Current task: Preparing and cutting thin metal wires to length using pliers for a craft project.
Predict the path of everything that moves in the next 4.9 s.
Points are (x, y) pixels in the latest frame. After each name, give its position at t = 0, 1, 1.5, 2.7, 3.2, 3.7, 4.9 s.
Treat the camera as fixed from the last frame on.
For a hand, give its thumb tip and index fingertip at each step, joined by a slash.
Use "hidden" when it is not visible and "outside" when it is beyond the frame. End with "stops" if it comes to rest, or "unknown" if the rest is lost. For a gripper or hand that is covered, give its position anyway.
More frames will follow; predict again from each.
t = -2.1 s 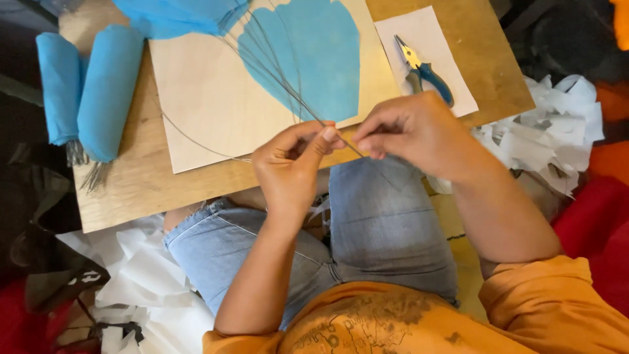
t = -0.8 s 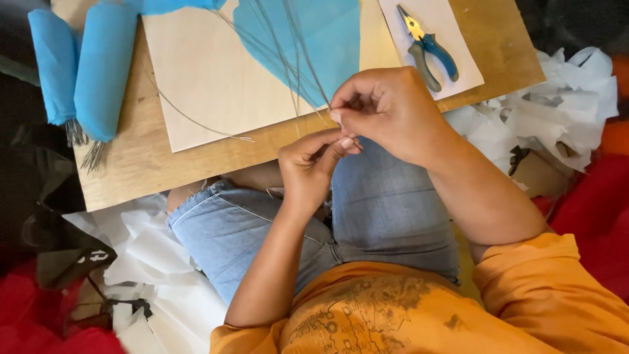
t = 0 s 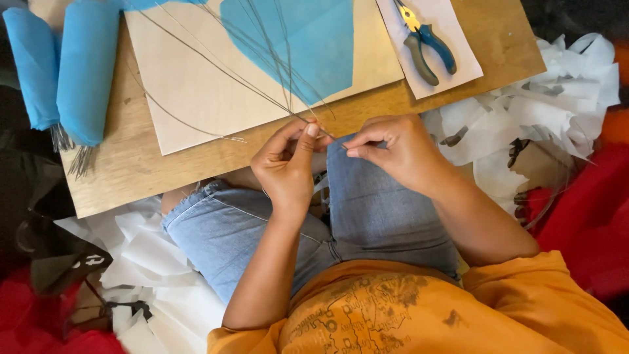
blue-handled needle-nose pliers: (421, 35) (421, 35) (421, 35) (421, 35) (411, 146) (405, 214) (403, 213)
thin metal wire: (246, 85) (328, 233) (327, 235) (326, 240) (322, 243) (335, 230) (347, 242)
left hand: (313, 128)/(311, 120) (337, 231)/(345, 232) (332, 232)/(345, 229) (348, 228)/(361, 222) (349, 230)/(361, 227) (360, 211)/(372, 208) (382, 220)/(392, 214)
right hand: (349, 154)/(347, 150) (350, 222)/(353, 224) (350, 221)/(360, 220) unknown

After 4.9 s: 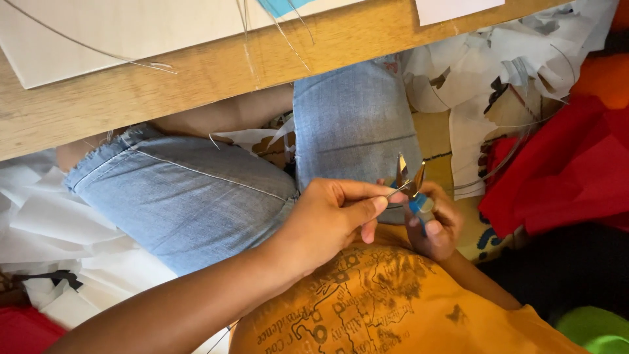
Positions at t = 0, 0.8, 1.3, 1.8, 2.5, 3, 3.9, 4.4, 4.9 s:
blue-handled needle-nose pliers: (415, 198) (410, 196) (383, 173) (394, 177) (408, 166) (405, 192) (386, 244) outside outside
thin metal wire: (334, 226) (335, 227) (315, 199) (318, 187) (259, 179) (289, 166) (334, 147) (293, 180) (326, 163)
thin metal wire: hidden hidden hidden hidden (255, 169) (268, 96) outside stops
left hand: (384, 202)/(394, 190) (384, 200)/(394, 187) (355, 178)/(363, 166) (360, 171)/(371, 159) (363, 162)/(365, 154) (316, 49)/(316, 52) (350, 159)/(350, 169) (231, 223)/(236, 236) (296, 198)/(297, 202)
right hand: (429, 226)/(414, 226) (412, 218)/(407, 212) (355, 188)/(359, 179) (372, 189)/(361, 192) (389, 168)/(386, 165) (379, 193)/(377, 192) (381, 215)/(398, 202) outside outside/(553, 22)

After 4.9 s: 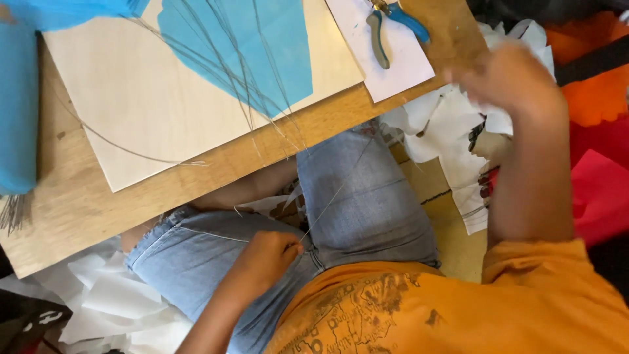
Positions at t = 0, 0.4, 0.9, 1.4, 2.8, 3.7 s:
thin metal wire: (316, 218) (319, 218) (318, 222) hidden (241, 196) outside
loose coil of thin wire: hidden hidden (523, 145) (529, 168) (505, 183) hidden
white fabric scrap: (526, 41) (526, 41) (567, 32) (588, 48) (540, 65) (540, 65)
left hand: (296, 250)/(299, 254) (296, 254)/(295, 255) (282, 269)/(275, 274) (271, 264)/(265, 268) (184, 258)/(195, 251) unknown
right hand: (445, 73)/(469, 84) (452, 118)/(453, 116) (569, 64)/(596, 44) (601, 54)/(594, 51) (561, 99)/(575, 77) (301, 158)/(284, 148)

